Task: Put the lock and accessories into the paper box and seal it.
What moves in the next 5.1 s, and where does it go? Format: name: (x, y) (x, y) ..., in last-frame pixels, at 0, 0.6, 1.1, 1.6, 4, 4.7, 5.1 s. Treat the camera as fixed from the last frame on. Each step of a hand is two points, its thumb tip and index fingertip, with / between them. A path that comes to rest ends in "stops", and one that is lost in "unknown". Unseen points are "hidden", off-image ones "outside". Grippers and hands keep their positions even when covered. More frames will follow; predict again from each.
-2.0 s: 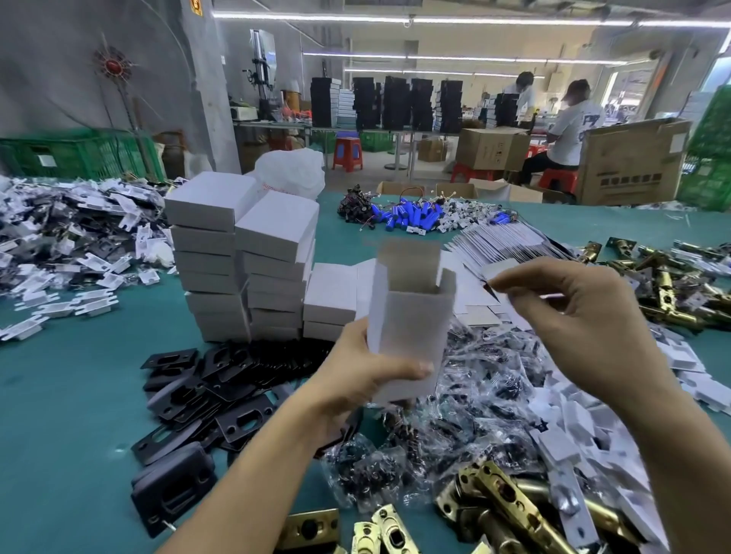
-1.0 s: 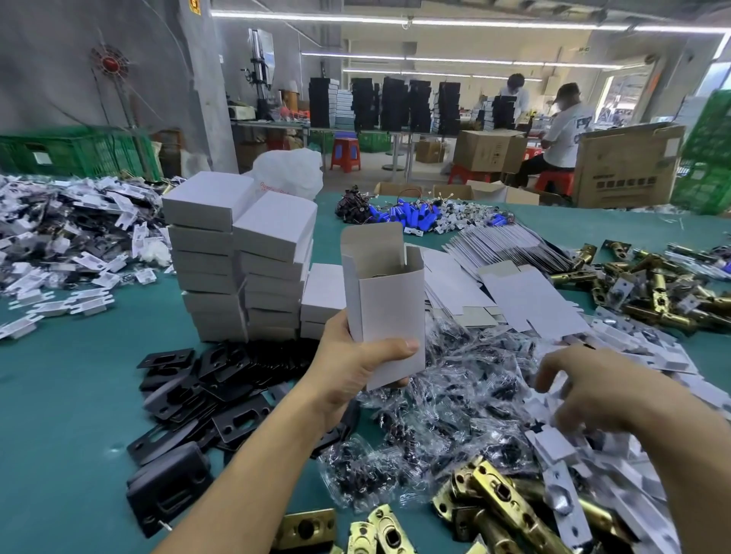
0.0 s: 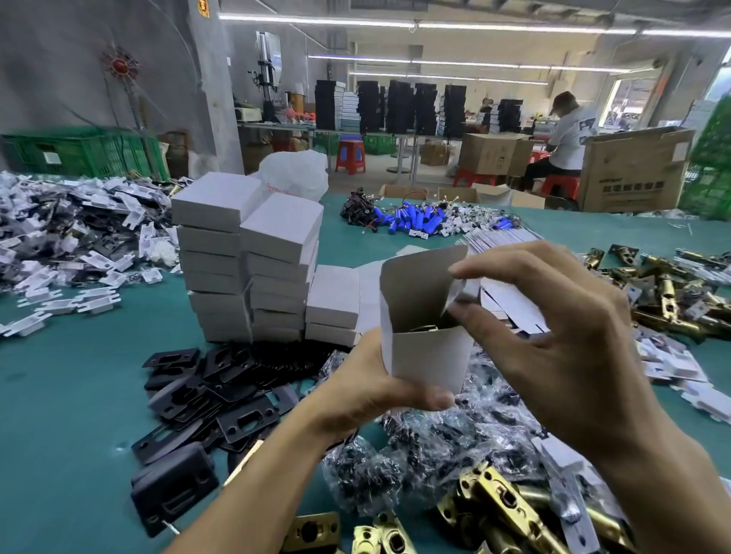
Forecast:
white paper box: (427, 337) (425, 347) (440, 354) (447, 357) (409, 354) (429, 353) (427, 349)
white plastic insert: (461, 295) (454, 305) (461, 319) hidden hidden hidden hidden
black strike plate: hidden hidden hidden hidden (390, 286) (464, 292) (443, 308)
left hand: (449, 398)/(462, 336) (454, 415)/(466, 345) (446, 404)/(454, 359) (453, 390)/(460, 361) (439, 388)/(430, 362) (425, 416)/(440, 363) (440, 400)/(439, 349)
right hand: (456, 307)/(453, 275) (458, 313)/(455, 290) (462, 325)/(455, 308) (475, 349)/(463, 334) (408, 306)/(366, 275) (483, 294)/(476, 269) (471, 312)/(457, 296)

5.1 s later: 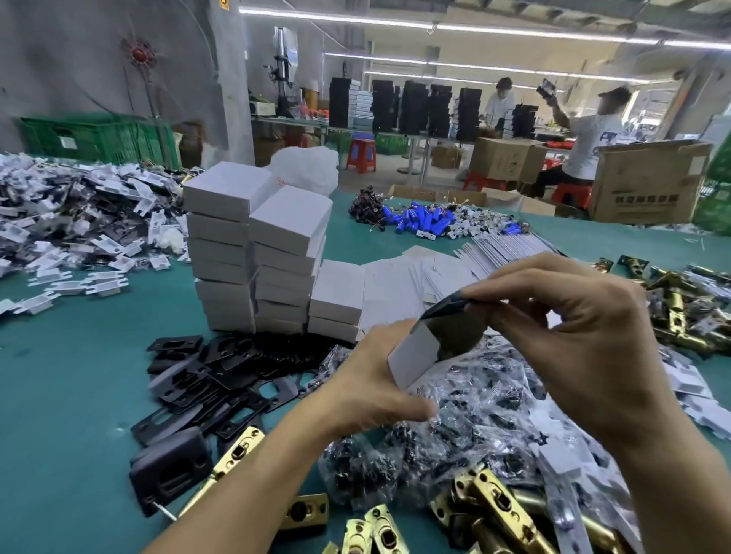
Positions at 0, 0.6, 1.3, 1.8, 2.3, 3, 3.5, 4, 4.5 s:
white paper box: (428, 348) (433, 350) (434, 349) (390, 319) (404, 335) (423, 377) (424, 377) (418, 380) (416, 377)
small clear bag of screws: hidden hidden hidden (485, 418) (485, 379) (436, 330) (425, 329) (416, 329) (408, 329)
left hand: (439, 400)/(441, 349) (435, 406)/(440, 368) (434, 408)/(441, 371) (415, 355)/(407, 329) (423, 373)/(413, 339) (435, 423)/(444, 371) (435, 425)/(446, 373) (433, 415)/(453, 369) (438, 388)/(435, 351)
right hand: (475, 311)/(462, 295) (467, 319)/(452, 300) (479, 309)/(463, 297) (475, 442)/(466, 406) (486, 371)/(500, 370) (430, 317)/(447, 310) (426, 335)/(432, 381) (404, 359)/(387, 337) (421, 351)/(419, 350)

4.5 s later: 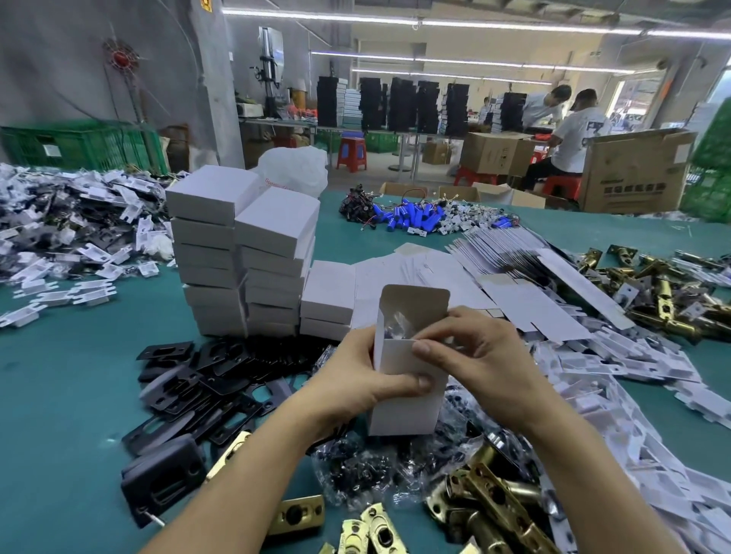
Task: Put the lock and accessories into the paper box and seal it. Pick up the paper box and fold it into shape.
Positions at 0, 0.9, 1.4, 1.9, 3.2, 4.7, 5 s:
white paper box: (408, 375) (408, 374) (417, 381) (414, 383) (399, 384) (415, 316) (355, 275)
left hand: (431, 385)/(426, 348) (441, 378)/(392, 309) (437, 359)/(406, 339) (440, 356)/(400, 340) (388, 330)/(396, 323) (401, 342)/(391, 349) (359, 282)/(361, 307)
right hand: (412, 348)/(410, 347) (421, 365)/(422, 321) (434, 342)/(421, 352) (433, 330)/(438, 305) (427, 346)/(422, 335) (451, 312)/(457, 275) (426, 351)/(421, 326)

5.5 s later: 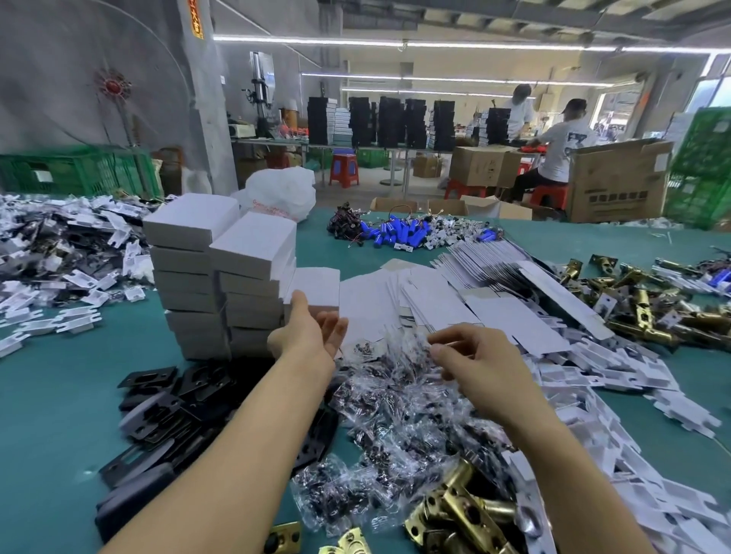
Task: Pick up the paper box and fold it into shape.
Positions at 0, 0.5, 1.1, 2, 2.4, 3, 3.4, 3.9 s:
white paper box: (436, 302) (426, 294) (412, 299) (399, 290) (361, 323) (393, 338) (386, 330) (370, 361)
left hand: (300, 288)/(314, 312) (308, 316)/(306, 317) (391, 341)/(390, 346) (402, 335)/(371, 333) (424, 361)/(323, 267) (421, 411)/(382, 292) (434, 375)/(381, 281) (409, 373)/(369, 341)
right hand: (431, 344)/(424, 340) (418, 324)/(436, 314) (419, 336)/(421, 323) (441, 296)/(436, 312) (396, 384)/(386, 391) (404, 327)/(411, 285) (409, 318)/(413, 315) (389, 362)/(371, 344)

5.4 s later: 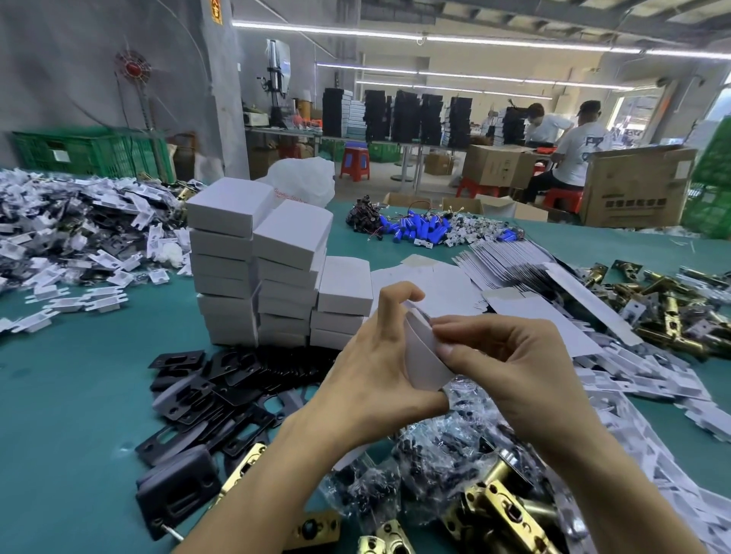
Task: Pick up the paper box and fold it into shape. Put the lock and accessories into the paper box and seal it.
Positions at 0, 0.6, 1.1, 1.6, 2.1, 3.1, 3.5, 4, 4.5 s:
white paper box: (420, 360) (406, 368) (403, 359) (409, 358) (414, 396) (389, 329) (381, 320) (388, 312) (388, 308)
brass door latch: hidden hidden hidden hidden hidden (477, 490) (477, 490) (477, 490) (467, 467)
left hand: (439, 392)/(427, 301) (450, 370)/(414, 303) (456, 349)/(404, 298) (472, 365)/(416, 317) (446, 326)/(452, 317) (428, 305)/(427, 296) (432, 330)/(392, 288) (426, 330)/(412, 306) (421, 321)/(410, 300)
right hand: (438, 349)/(432, 333) (458, 341)/(445, 319) (444, 344)/(433, 312) (425, 350)/(431, 345) (455, 363)/(444, 317) (411, 378)/(398, 348) (475, 437)/(485, 421) (496, 477)/(450, 445) (467, 452)/(452, 437)

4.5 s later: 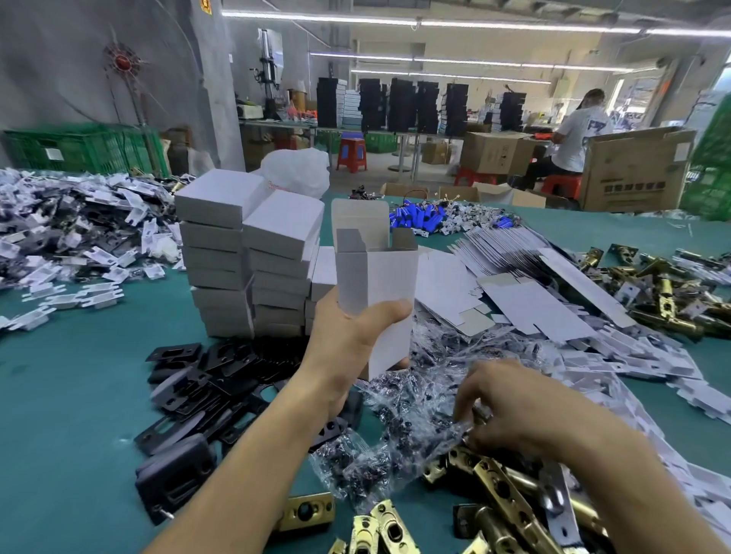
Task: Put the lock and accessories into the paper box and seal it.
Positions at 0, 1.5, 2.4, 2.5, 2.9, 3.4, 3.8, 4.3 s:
white paper box: (378, 295) (430, 351) (436, 349) (435, 350) (402, 318) (381, 299) (398, 304) (416, 321)
brass door latch: (459, 448) (498, 290) hidden hidden hidden hidden hidden hidden
white plastic insert: hidden hidden hidden hidden (545, 405) (545, 405) (546, 405) (520, 327)
left hand: (411, 306)/(400, 286) (471, 421)/(445, 312) (445, 407)/(465, 348) (444, 409)/(463, 351) (428, 346)/(420, 307) (421, 315)/(419, 297) (426, 321)/(428, 304) (444, 352)/(429, 329)
right hand: (460, 434)/(445, 420) (453, 303)/(488, 252) (446, 324)/(442, 334) (445, 320)/(434, 338) (559, 335)/(532, 325) (569, 401)/(550, 396) (579, 404)/(549, 411) (538, 309)/(530, 307)

